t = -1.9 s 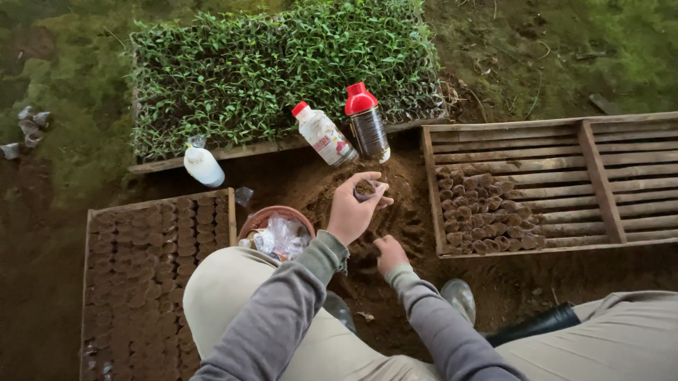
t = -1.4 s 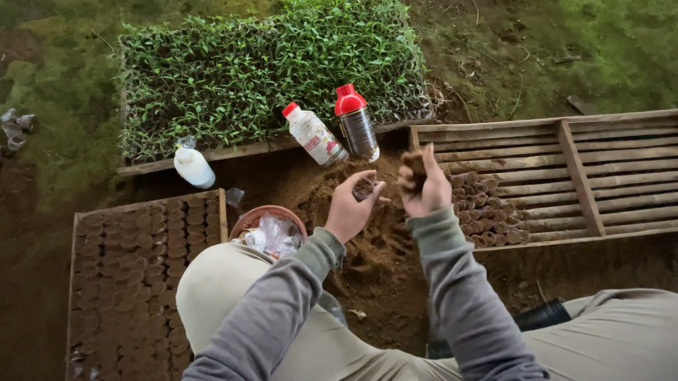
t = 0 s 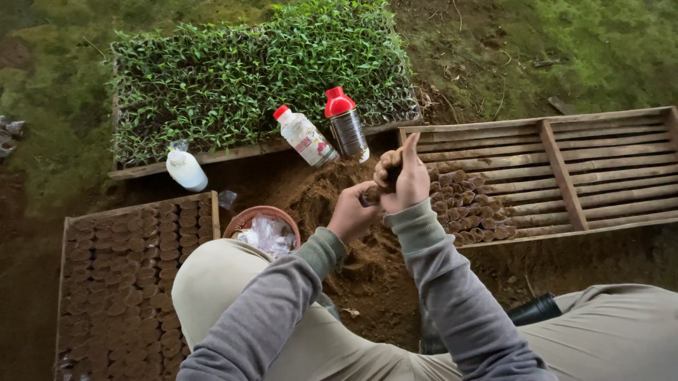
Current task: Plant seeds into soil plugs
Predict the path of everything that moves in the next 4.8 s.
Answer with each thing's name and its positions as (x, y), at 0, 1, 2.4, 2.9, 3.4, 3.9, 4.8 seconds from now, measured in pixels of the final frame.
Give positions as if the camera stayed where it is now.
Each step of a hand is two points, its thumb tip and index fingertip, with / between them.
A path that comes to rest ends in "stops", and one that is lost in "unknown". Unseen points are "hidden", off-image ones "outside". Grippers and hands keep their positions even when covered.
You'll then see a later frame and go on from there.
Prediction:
left hand: (383, 204)/(385, 199) (379, 209)/(388, 198) (384, 190)/(390, 186) (383, 193)/(389, 184) (374, 182)/(386, 184) (371, 175)/(389, 184) (371, 183)/(385, 181)
right hand: (419, 134)/(397, 164) (428, 137)/(402, 164) (448, 137)/(427, 162) (444, 135)/(420, 159) (438, 136)/(410, 162) (432, 138)/(406, 168) (430, 140)/(399, 166)

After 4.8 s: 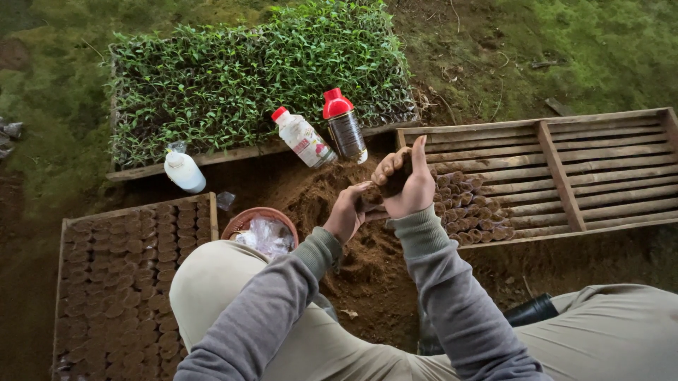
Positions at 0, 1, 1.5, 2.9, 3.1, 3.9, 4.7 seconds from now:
small clear plastic soil plug bag: (370, 197) (364, 197) (364, 204) (488, 201) (483, 196) (473, 202) hidden
left hand: (370, 183)/(385, 181) (344, 170)/(383, 182) (342, 176)/(377, 179) (399, 269)/(389, 245) (394, 265)/(385, 244) (390, 263)/(379, 244) (381, 227)/(369, 211)
right hand: (429, 140)/(398, 166) (396, 178)/(382, 172) (362, 227)/(357, 201) (480, 201)/(485, 197) (477, 197)/(481, 199) (472, 199)/(475, 201) (441, 192)/(440, 192)

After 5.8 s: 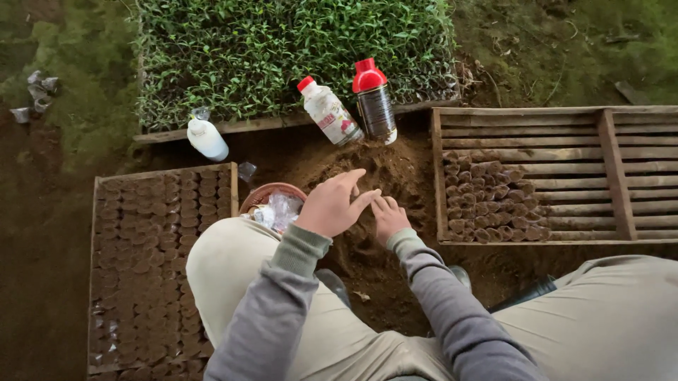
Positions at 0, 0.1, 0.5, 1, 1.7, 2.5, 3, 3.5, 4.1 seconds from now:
small clear plastic soil plug bag: hidden hidden hidden (390, 186) (404, 210) (424, 176) (418, 177) (408, 174) (379, 157)
left hand: (373, 191)/(363, 173) (374, 190)/(364, 170) (376, 193)/(366, 170) (394, 187)/(383, 158) (415, 211)/(418, 170) (427, 227)/(431, 197) (421, 227)/(425, 194) (409, 218)/(407, 190) (388, 196)/(379, 170)
right hand: (381, 223)/(371, 201) (380, 220)/(373, 201) (379, 214)/(371, 199) (409, 202)/(400, 195) (402, 202)/(402, 183) (434, 171)/(438, 164) (428, 174)/(431, 168) (415, 180)/(419, 177) (377, 256)/(379, 259)

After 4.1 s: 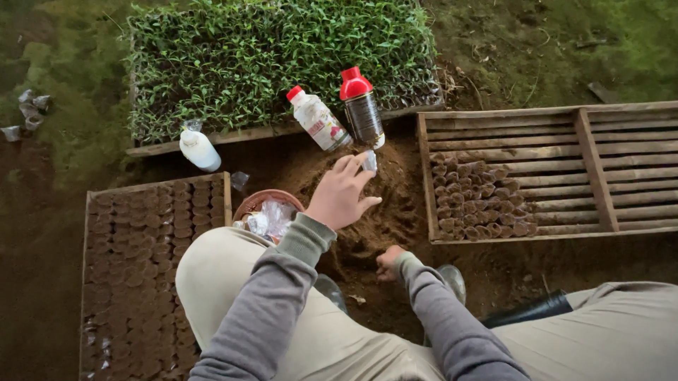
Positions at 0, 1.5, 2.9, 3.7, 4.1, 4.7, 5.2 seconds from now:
small clear plastic soil plug bag: (369, 162) (367, 165) (369, 171) (384, 190) stops
left hand: (380, 199)/(370, 175) (374, 199)/(371, 179) (379, 208)/(371, 182) (381, 229)/(384, 197) (385, 235)/(392, 199) stops
right hand: (372, 261)/(374, 264) (357, 222)/(356, 205) (373, 247)/(378, 225) (433, 154)/(418, 169) (432, 145)/(414, 165) (426, 149)/(403, 175) (417, 156)/(389, 163)

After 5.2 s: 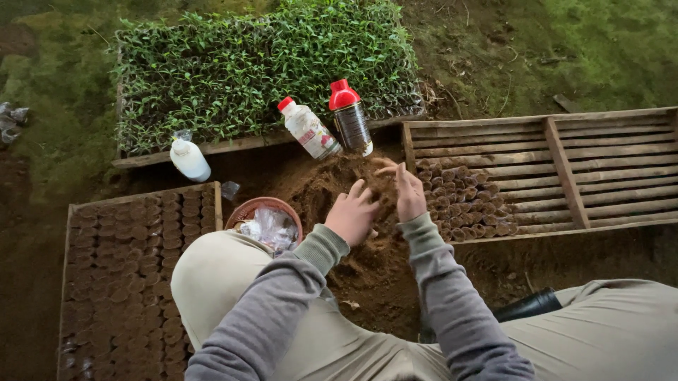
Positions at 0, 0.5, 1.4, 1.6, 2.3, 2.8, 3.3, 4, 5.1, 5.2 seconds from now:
small clear plastic soil plug bag: (375, 198) (380, 202) (370, 195) (363, 192) (353, 180) (356, 187) (363, 187) (373, 200) stops
left hand: (377, 235)/(377, 206) (378, 234)/(382, 205) (393, 194)/(380, 184) (381, 184)/(381, 184) (370, 171)/(371, 176) (375, 180)/(372, 178) (383, 185)/(377, 175) (389, 207)/(390, 194) (389, 220)/(395, 204) (389, 212)/(395, 197)
right hand: (402, 161)/(375, 169) (381, 201)/(379, 190) (377, 197)/(377, 186) (373, 196)/(375, 194) (370, 256)/(377, 248) (354, 253)/(359, 232) (387, 186)/(386, 191) (412, 136)/(394, 162) (420, 141)/(400, 170) (420, 142)/(399, 170)

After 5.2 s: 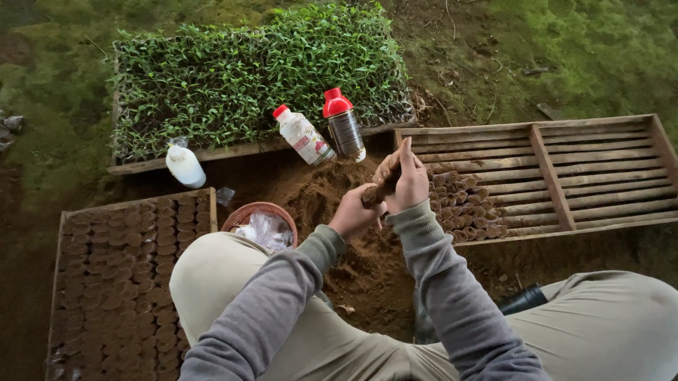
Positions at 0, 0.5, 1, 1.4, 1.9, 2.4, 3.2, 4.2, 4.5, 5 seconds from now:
small clear plastic soil plug bag: (371, 198) (371, 198) (369, 199) (369, 200) (367, 202) (369, 202) (373, 203) (402, 202) (461, 195) (501, 219)
left hand: (384, 208)/(388, 194) (389, 207)/(387, 189) (367, 173)/(387, 190) (364, 175)/(386, 192) (389, 199)/(386, 190) (381, 188)/(386, 191) (368, 174)/(396, 190) (391, 177)/(394, 191) (395, 255)/(384, 235) (396, 250)/(386, 233)
right hand: (411, 139)/(393, 166) (428, 137)/(404, 162) (439, 141)/(416, 163) (416, 142)/(391, 171) (431, 144)/(397, 170) (432, 153)/(388, 168) (371, 221)/(368, 187) (403, 214)/(398, 202) (453, 200)/(455, 191) (492, 222)/(500, 219)

